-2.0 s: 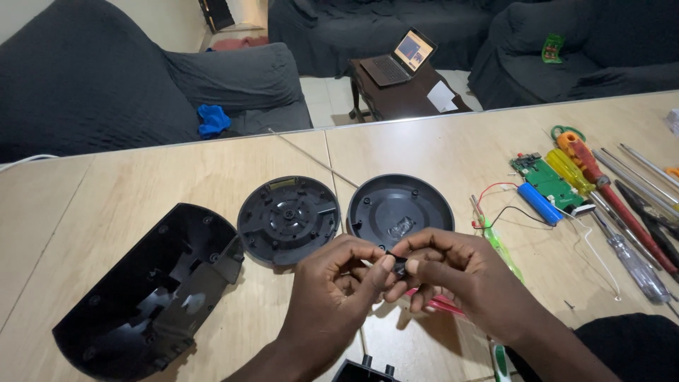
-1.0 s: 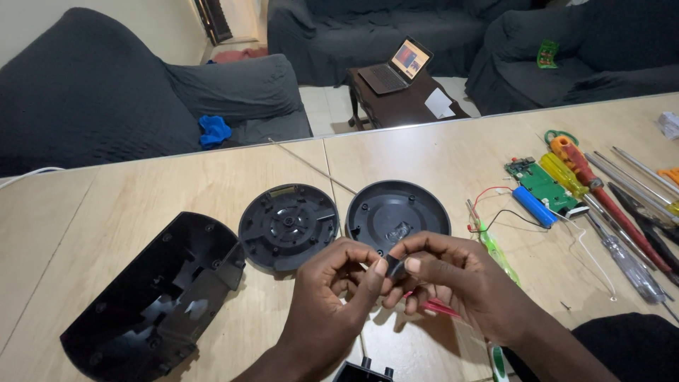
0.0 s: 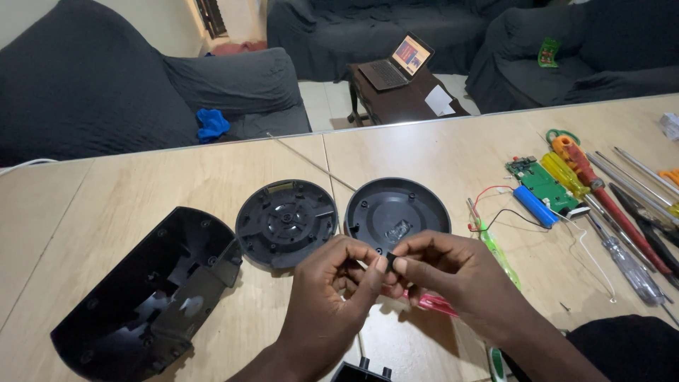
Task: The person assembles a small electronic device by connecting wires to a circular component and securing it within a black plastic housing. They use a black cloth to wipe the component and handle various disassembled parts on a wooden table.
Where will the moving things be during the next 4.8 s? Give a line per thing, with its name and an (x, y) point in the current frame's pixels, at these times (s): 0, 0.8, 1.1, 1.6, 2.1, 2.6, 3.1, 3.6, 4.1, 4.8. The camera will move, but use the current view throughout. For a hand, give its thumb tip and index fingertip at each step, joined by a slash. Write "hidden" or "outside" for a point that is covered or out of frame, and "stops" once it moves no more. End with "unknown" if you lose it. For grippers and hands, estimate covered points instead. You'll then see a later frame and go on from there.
small piece of black tape: (389, 261) hidden hidden hidden (404, 217) stops
reddish-pink toothbrush: (433, 302) (433, 302) (433, 302) (433, 302) (433, 302) (433, 302) (417, 295) (504, 241) (659, 235) (651, 260)
white and green toothbrush: (495, 363) (495, 363) (495, 363) (495, 363) (495, 363) (495, 363) (495, 363) (495, 363) (495, 363) (470, 329)
left hand: (385, 261)/(385, 271) (413, 294)/(400, 260) (412, 294)/(401, 262) (412, 292)/(401, 260) (412, 293)/(401, 261) (392, 279)/(400, 255) (339, 288)/(379, 260) (360, 263)/(372, 256) (417, 314)/(421, 332) (411, 293)/(414, 317)
right hand: (397, 270)/(389, 263) (420, 220)/(415, 218) (419, 235)/(403, 212) (428, 250)/(401, 211) (425, 244)/(405, 210) (435, 231)/(423, 194) (436, 313)/(428, 291) (541, 268)/(520, 252) outside (482, 374)/(489, 358)

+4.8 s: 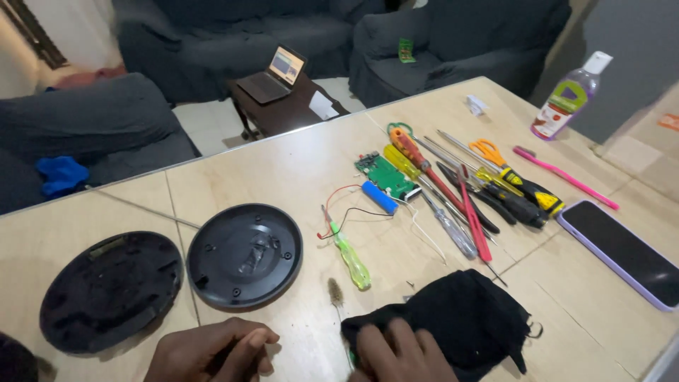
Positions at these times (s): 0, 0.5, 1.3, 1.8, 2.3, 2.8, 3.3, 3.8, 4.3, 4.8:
white and green toothbrush: (344, 331) (351, 368) (453, 228) (463, 187) (447, 202) (447, 202) (447, 202) (447, 202) (447, 202) hidden
black cloth: (451, 318) (451, 318) (451, 318) (451, 318) (451, 318) (426, 346) (501, 306) outside stops
left hand: (262, 325)/(277, 345) (255, 324)/(275, 346) outside outside outside outside outside outside outside outside
right hand: (365, 368)/(367, 350) outside (483, 286)/(483, 283) (485, 223)/(490, 216) (454, 222)/(457, 211) (434, 370)/(428, 309) (535, 252)/(531, 275) (428, 368)/(409, 335) outside outside

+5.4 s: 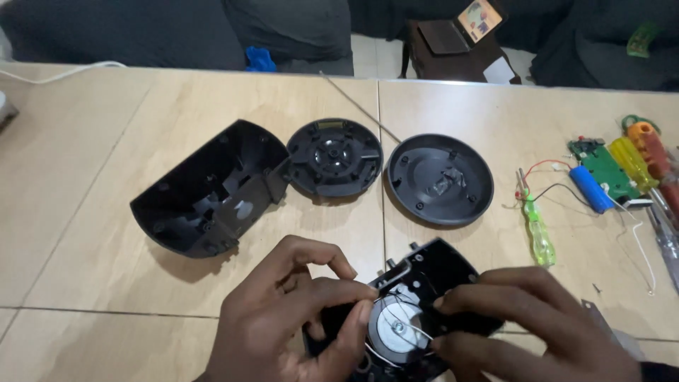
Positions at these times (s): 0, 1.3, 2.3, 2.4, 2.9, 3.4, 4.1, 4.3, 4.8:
black housing with speaker and wires: (403, 318) (402, 333) (400, 336) (399, 336) (400, 335) (402, 337) (401, 339) (402, 336) (410, 333)
left hand: (367, 299)/(373, 292) (384, 322)/(387, 310) (391, 316)/(400, 315) (390, 317)/(399, 317) (377, 323)/(387, 325) (370, 322)/(386, 331) (373, 326)/(386, 336) (376, 327)/(383, 325) (368, 325)/(401, 320)
right hand: (451, 361)/(437, 337) (416, 311)/(416, 296) (417, 321)/(421, 314) (419, 319)/(420, 315) (439, 317)/(404, 301) (442, 323)/(400, 311) (434, 323)/(410, 308) (434, 308)/(429, 304) (412, 336)/(421, 334)

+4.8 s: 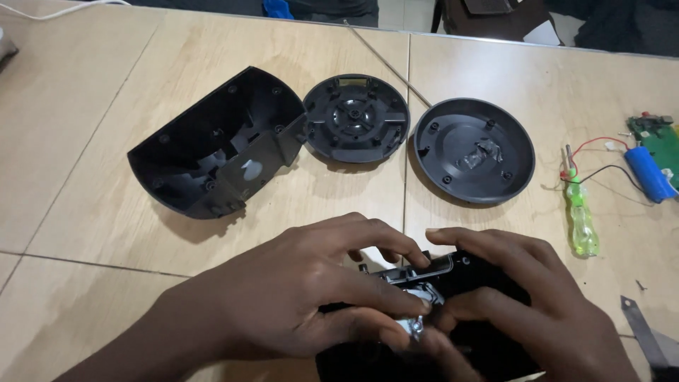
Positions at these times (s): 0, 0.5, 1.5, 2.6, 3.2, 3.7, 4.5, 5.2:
black housing with speaker and wires: (426, 320) (420, 325) (422, 292) (416, 307) (439, 339) (443, 337) (443, 323) (440, 336)
left hand: (388, 318)/(424, 313) (385, 336)/(385, 322) (378, 300)/(363, 313) (359, 317)/(347, 333) (412, 321)/(390, 320) (416, 322)/(417, 313) (414, 324)/(410, 303) (404, 319)/(421, 305)
right hand: (431, 327)/(441, 325) (461, 295)/(451, 302) (463, 317)/(445, 295) (452, 305)/(450, 311) (453, 316)/(448, 321) (446, 312)/(442, 313) (438, 331)/(438, 298) (444, 308)/(446, 308)

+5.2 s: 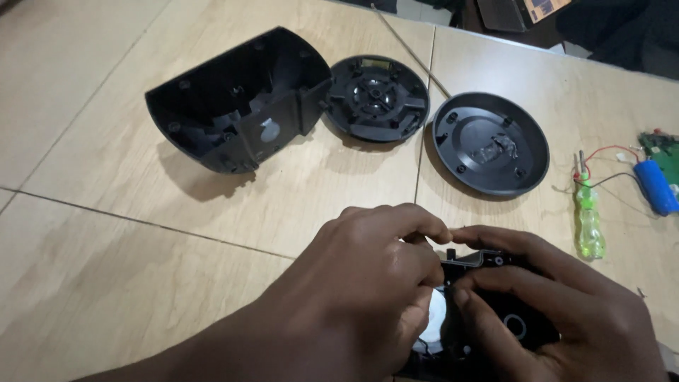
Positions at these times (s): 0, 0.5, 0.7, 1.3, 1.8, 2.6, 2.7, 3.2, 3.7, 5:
left hand: (423, 294)/(439, 283) (448, 287)/(454, 280) (452, 284)/(458, 271) (441, 279)/(454, 278) (434, 292)/(452, 280) (431, 277)/(429, 284) (430, 277)/(426, 292) (442, 282)/(440, 279) (448, 283)/(441, 285) (438, 283)/(457, 277)
right hand: (461, 290)/(461, 291) (469, 290)/(463, 278) (473, 285)/(465, 276) (466, 285)/(462, 280) (465, 283)/(463, 285) (465, 284)/(459, 284) (466, 286)/(461, 284) (464, 285)/(461, 289) (466, 287)/(460, 285) (470, 285)/(465, 291)

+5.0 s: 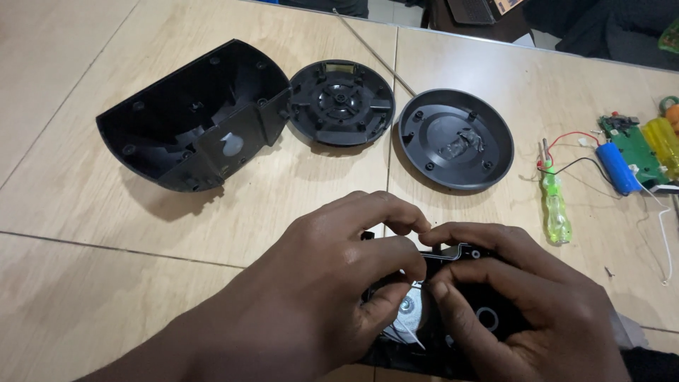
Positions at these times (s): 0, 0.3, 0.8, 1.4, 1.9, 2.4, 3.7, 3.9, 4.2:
black housing with speaker and wires: (431, 313) (432, 313) (431, 314) (430, 313) (432, 315) (433, 315) (428, 328) (426, 317) (417, 318)
left hand: (404, 284)/(422, 277) (418, 287)/(421, 277) (410, 287)/(425, 278) (407, 281)/(416, 285) (421, 290)/(399, 285) (419, 288)/(401, 293) (416, 309)/(398, 286) (424, 283)/(401, 278) (398, 289)/(402, 286)
right hand: (439, 283)/(436, 288) (439, 284)/(435, 285) (439, 284)/(436, 286) (439, 283)/(433, 287) (437, 285)/(428, 288) (439, 286)/(429, 291) (432, 302)/(431, 289) (434, 293)/(431, 292) (433, 285)/(426, 283)

